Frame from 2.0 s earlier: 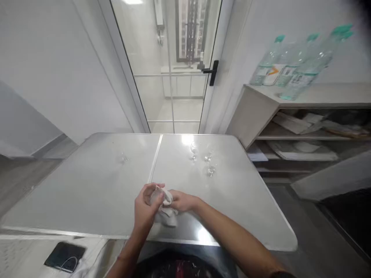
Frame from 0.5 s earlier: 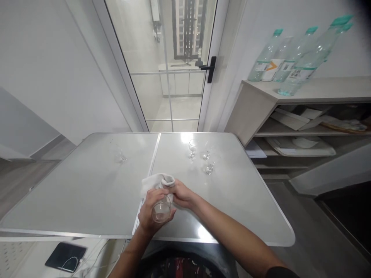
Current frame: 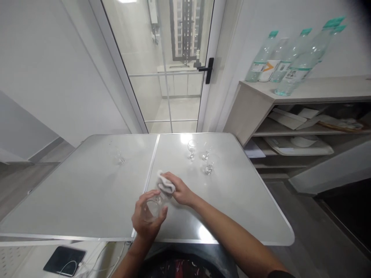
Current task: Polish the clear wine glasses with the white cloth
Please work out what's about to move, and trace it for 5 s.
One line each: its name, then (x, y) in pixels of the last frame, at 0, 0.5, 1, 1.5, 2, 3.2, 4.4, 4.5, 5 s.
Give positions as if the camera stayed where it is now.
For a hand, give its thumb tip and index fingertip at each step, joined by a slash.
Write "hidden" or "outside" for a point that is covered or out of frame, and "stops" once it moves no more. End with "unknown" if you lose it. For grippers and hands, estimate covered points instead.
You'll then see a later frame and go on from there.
white cloth: (166, 184) (161, 207) (173, 187) hidden hidden (165, 184) (176, 187) (175, 202) (170, 213)
clear wine glass: (154, 206) (145, 197) (143, 191) (161, 183) (175, 175) (193, 164) stops
clear wine glass: (118, 156) (118, 156) (118, 156) (118, 156) (118, 156) (113, 152) (167, 205) (177, 227) (177, 235)
left hand: (165, 205)/(154, 196) (150, 190)/(146, 186) (150, 182)/(141, 179) (171, 179)/(161, 173) (176, 179)/(164, 165) (125, 154)/(116, 153) (150, 181)/(154, 181) (167, 179)/(167, 178) (196, 171)/(197, 167)
right hand: (162, 192)/(164, 190) (156, 212)/(159, 210) (173, 187)/(166, 184) (167, 205)/(164, 198) (176, 193)/(173, 187) (170, 183)/(166, 183) (174, 197)/(167, 186) (180, 212)/(169, 200) (179, 227)/(164, 215)

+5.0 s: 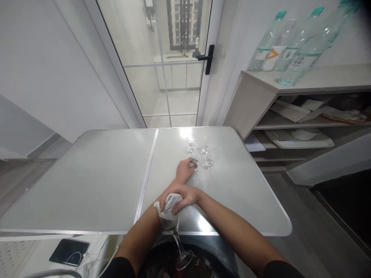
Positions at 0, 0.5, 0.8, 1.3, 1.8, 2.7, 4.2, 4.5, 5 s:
white cloth: (169, 208) (168, 206) (169, 188) (169, 176) (167, 182) (165, 184) (168, 180) stops
clear wine glass: (176, 233) (173, 231) (163, 213) (154, 180) (149, 184) (152, 185) stops
left hand: (195, 166)/(197, 161) (193, 166)/(194, 160) (174, 167)/(176, 165) (143, 178)/(146, 180) (133, 177)/(136, 183) (142, 178)/(138, 187) unknown
right hand: (178, 223)/(163, 211) (176, 221)/(162, 209) (172, 197)/(164, 184) (168, 180)/(165, 174) (167, 183)/(161, 165) (164, 191)/(159, 176) (166, 176)/(165, 165) (165, 181)/(163, 169) (166, 184)/(163, 171)

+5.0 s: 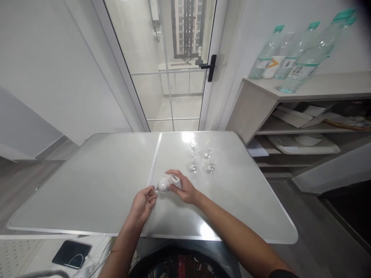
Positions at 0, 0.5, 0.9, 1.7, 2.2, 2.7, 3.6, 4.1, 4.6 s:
white cloth: (170, 182) (173, 180) (173, 182) (171, 170) (173, 178) (176, 179) (182, 179) (175, 181) (173, 186)
clear wine glass: (160, 188) (162, 186) (163, 186) (149, 187) (163, 184) (175, 188) (178, 183) (172, 182) (171, 179)
left hand: (154, 185)/(151, 191) (154, 186)/(151, 191) (154, 189)/(150, 194) (150, 197)/(151, 197) (163, 195)/(165, 199) (171, 200)/(170, 205) (174, 195)/(177, 200) (172, 194)/(173, 194) (174, 192)/(175, 196)
right hand: (170, 186)/(167, 173) (172, 181)/(169, 170) (175, 173)/(173, 165) (178, 172)/(179, 163) (184, 167)/(173, 170) unknown

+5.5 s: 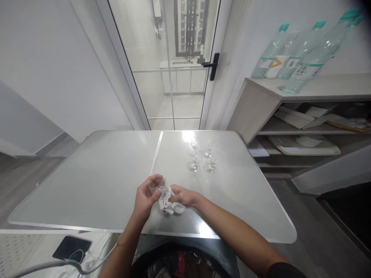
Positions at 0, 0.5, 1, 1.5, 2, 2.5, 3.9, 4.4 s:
white cloth: (170, 202) (172, 207) (170, 188) (171, 182) (169, 194) (167, 203) (172, 183) (173, 176)
clear wine glass: (158, 190) (157, 197) (152, 197) (170, 203) (153, 194) (159, 186) (179, 160) (181, 152)
left hand: (163, 191)/(161, 179) (162, 198)/(161, 187) (161, 196)/(144, 189) (176, 206)/(167, 198) (161, 189)/(148, 182) (167, 184)/(156, 176) (166, 188)/(165, 182) (166, 188)/(166, 183)
right hand: (166, 203)/(165, 203) (170, 211)/(170, 212) (169, 182)/(165, 182) (166, 189)/(167, 189) (171, 197)/(160, 188) (170, 204)/(165, 199) (176, 186)/(174, 178) (178, 180)/(174, 171)

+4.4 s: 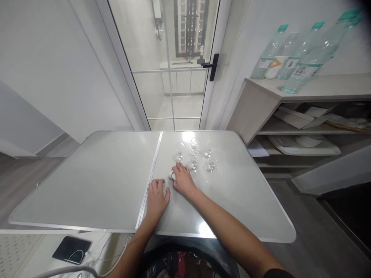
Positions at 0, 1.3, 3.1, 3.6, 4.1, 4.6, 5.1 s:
white cloth: (172, 176) (173, 172) (171, 187) stops
black smartphone: (71, 249) (71, 249) (71, 249) (63, 252) (53, 255) (8, 257) (67, 224)
right hand: (177, 180)/(173, 171) (174, 175)/(175, 166) (178, 187)/(169, 189) stops

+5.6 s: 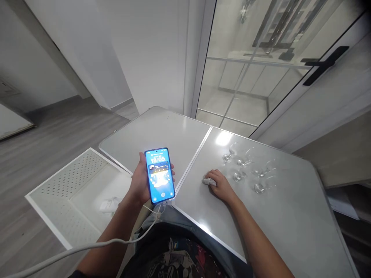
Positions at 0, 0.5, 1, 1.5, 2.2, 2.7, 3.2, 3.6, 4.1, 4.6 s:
white cloth: (209, 181) (209, 182) (209, 182) (207, 191) (204, 212) stops
black smartphone: (159, 175) (160, 175) (162, 175) (182, 179) (188, 180) stops
left hand: (141, 155)/(167, 160) (143, 155)/(167, 160) (145, 155)/(169, 160) (165, 159)/(187, 167) (173, 160)/(192, 167) (174, 161)/(189, 165) (175, 166)/(188, 165) stops
right hand: (214, 184)/(206, 182) (214, 184)/(206, 182) (214, 184)/(206, 182) (192, 192)/(186, 190) (186, 202)/(183, 193) (189, 200)/(182, 191) (191, 195)/(183, 189) stops

